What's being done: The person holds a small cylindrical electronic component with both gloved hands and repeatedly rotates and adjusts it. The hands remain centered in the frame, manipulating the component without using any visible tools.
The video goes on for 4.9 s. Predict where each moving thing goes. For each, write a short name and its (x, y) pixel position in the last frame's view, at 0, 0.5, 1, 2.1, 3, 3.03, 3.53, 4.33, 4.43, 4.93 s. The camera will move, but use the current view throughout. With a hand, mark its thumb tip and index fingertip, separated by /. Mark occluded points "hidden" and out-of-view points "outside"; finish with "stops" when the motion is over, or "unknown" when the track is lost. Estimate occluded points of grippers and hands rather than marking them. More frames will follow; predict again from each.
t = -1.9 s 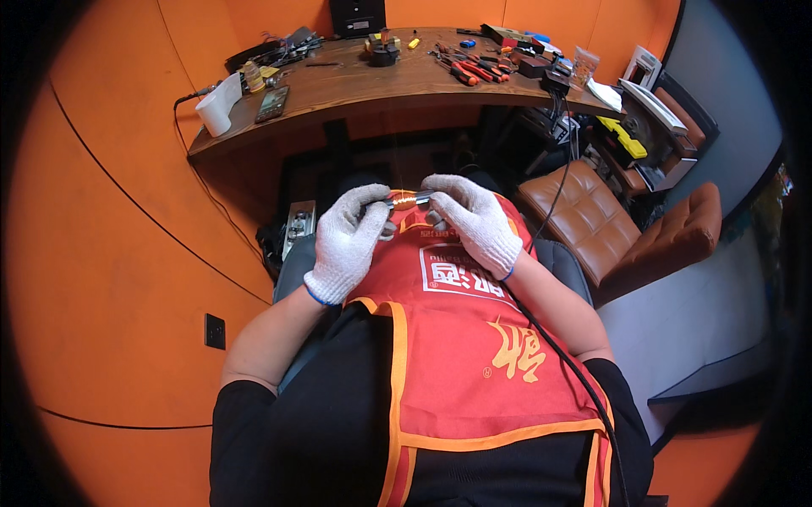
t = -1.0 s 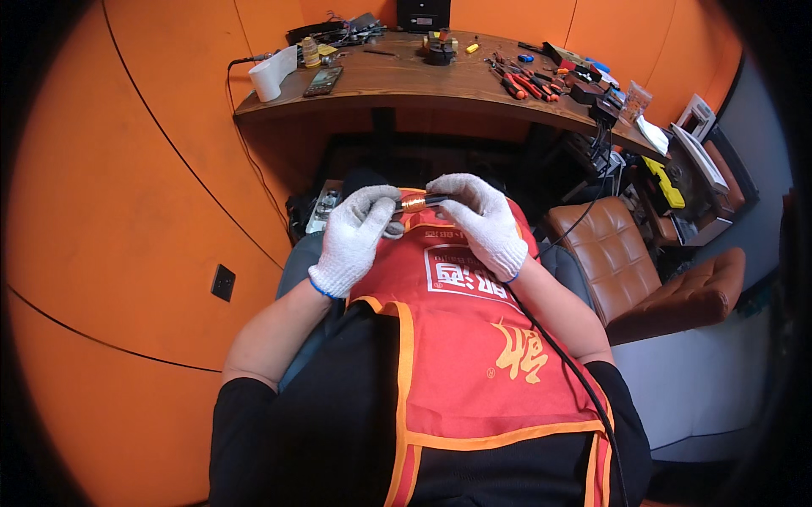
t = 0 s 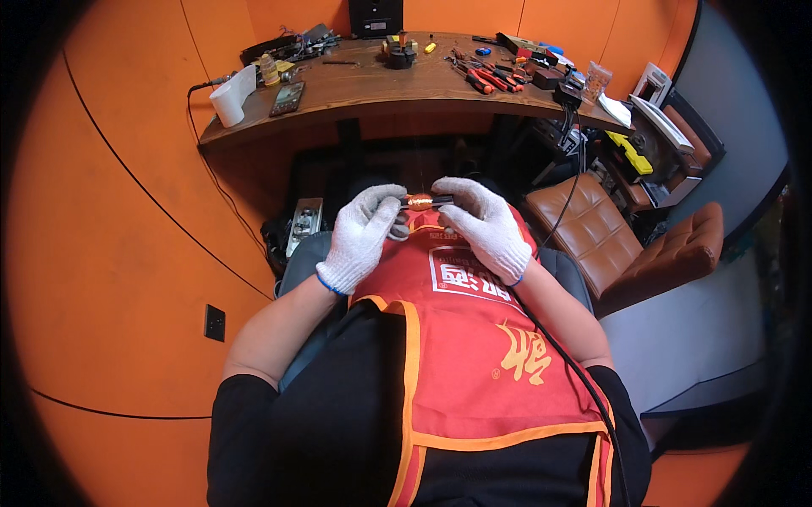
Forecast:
left hand: (394, 204)/(401, 193) (397, 200)/(406, 189) (397, 202)/(406, 188) (401, 206)/(410, 195) (402, 206)/(412, 196) (403, 206)/(411, 195) (400, 210)/(408, 200) (388, 214)/(396, 203) (388, 215)/(396, 202) (387, 222)/(395, 210)
right hand: (446, 202)/(437, 186) (456, 197)/(444, 189) (457, 198)/(442, 191) (456, 197)/(441, 191) (452, 202)/(441, 194) (451, 203)/(440, 195) (451, 198)/(438, 191) (439, 200)/(424, 193) stops

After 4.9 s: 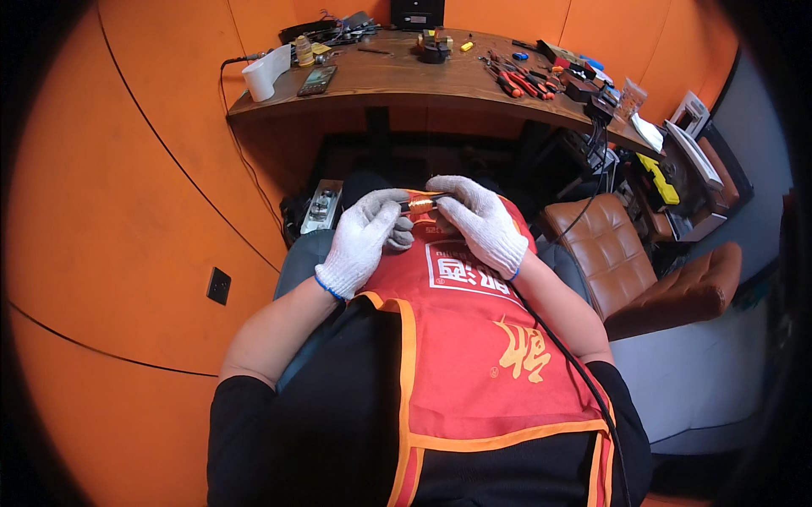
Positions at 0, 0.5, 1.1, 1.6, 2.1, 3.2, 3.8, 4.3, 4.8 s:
dark rod with copper wire coil: (420, 205) (424, 206) (437, 204) (444, 204) (439, 202) (441, 205) (442, 200) (441, 199) (435, 196)
left hand: (393, 209)/(404, 199) (394, 201)/(409, 201) (410, 201)/(420, 191) (417, 196)/(431, 189) (416, 200)/(426, 189) (412, 199)/(423, 186) stops
right hand: (443, 196)/(431, 187) (438, 207)/(434, 198) (444, 212)/(445, 197) (459, 200)/(451, 195) (455, 199)/(446, 193) (443, 212)/(442, 194) (457, 198)/(448, 189) (461, 193)/(448, 188) (454, 198)/(449, 184)

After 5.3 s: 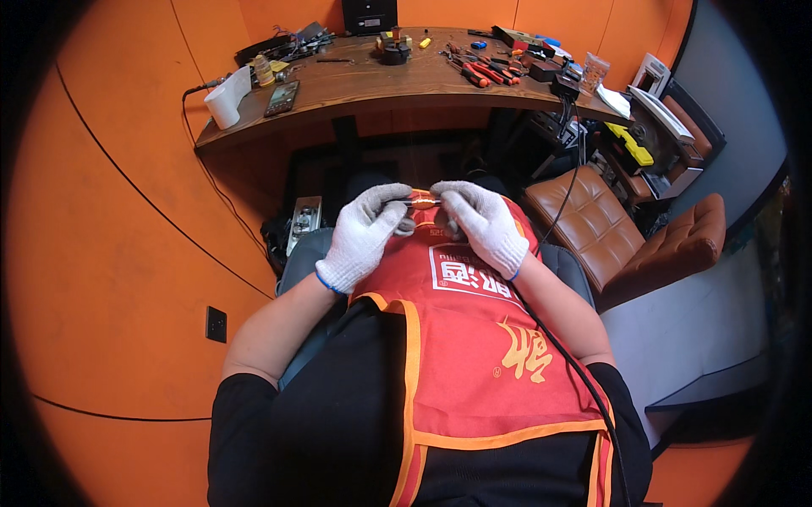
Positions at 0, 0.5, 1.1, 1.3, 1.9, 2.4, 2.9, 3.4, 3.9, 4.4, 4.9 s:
dark rod with copper wire coil: (422, 202) (424, 205) (420, 210) (416, 206) (405, 211) (400, 217) (409, 212) (428, 203) stops
left hand: (399, 204)/(406, 193) (405, 210)/(411, 195) (402, 210)/(408, 199) (401, 214)/(406, 203) (391, 224)/(391, 206) (390, 229)/(385, 208) (394, 221)/(391, 201) (410, 211)/(417, 196) (409, 204)/(417, 192) (406, 204)/(414, 197) (401, 197)/(410, 188)
right hand: (445, 202)/(436, 194) (447, 199)/(434, 197) (445, 197)/(432, 191) (436, 202)/(426, 192) (429, 210)/(414, 208) (421, 207)/(406, 209) (428, 206)/(418, 200) (450, 197)/(438, 193) (455, 195)/(442, 195) (449, 197)/(440, 187) (448, 205)/(439, 199)

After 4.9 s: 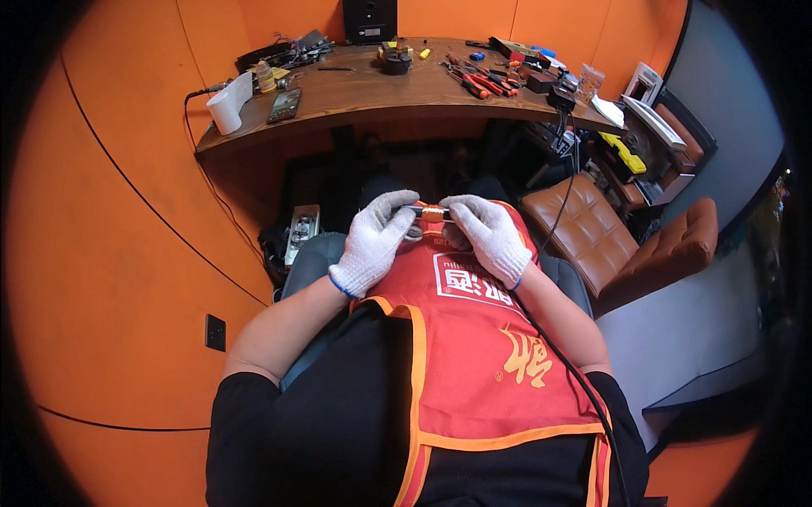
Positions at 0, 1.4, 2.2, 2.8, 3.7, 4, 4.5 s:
dark rod with copper wire coil: (433, 213) (381, 176) (387, 186) (447, 214) (444, 218) stops
left hand: (407, 205)/(414, 197) (361, 186)/(369, 172) (370, 184)/(380, 175) (427, 214)/(435, 208) (423, 216)/(431, 210) stops
right hand: (452, 214)/(443, 208) (450, 238)/(443, 219) (410, 272)/(405, 264) (484, 197)/(466, 214) (470, 208)/(456, 208) (470, 206)/(455, 202) (466, 210)/(452, 209)

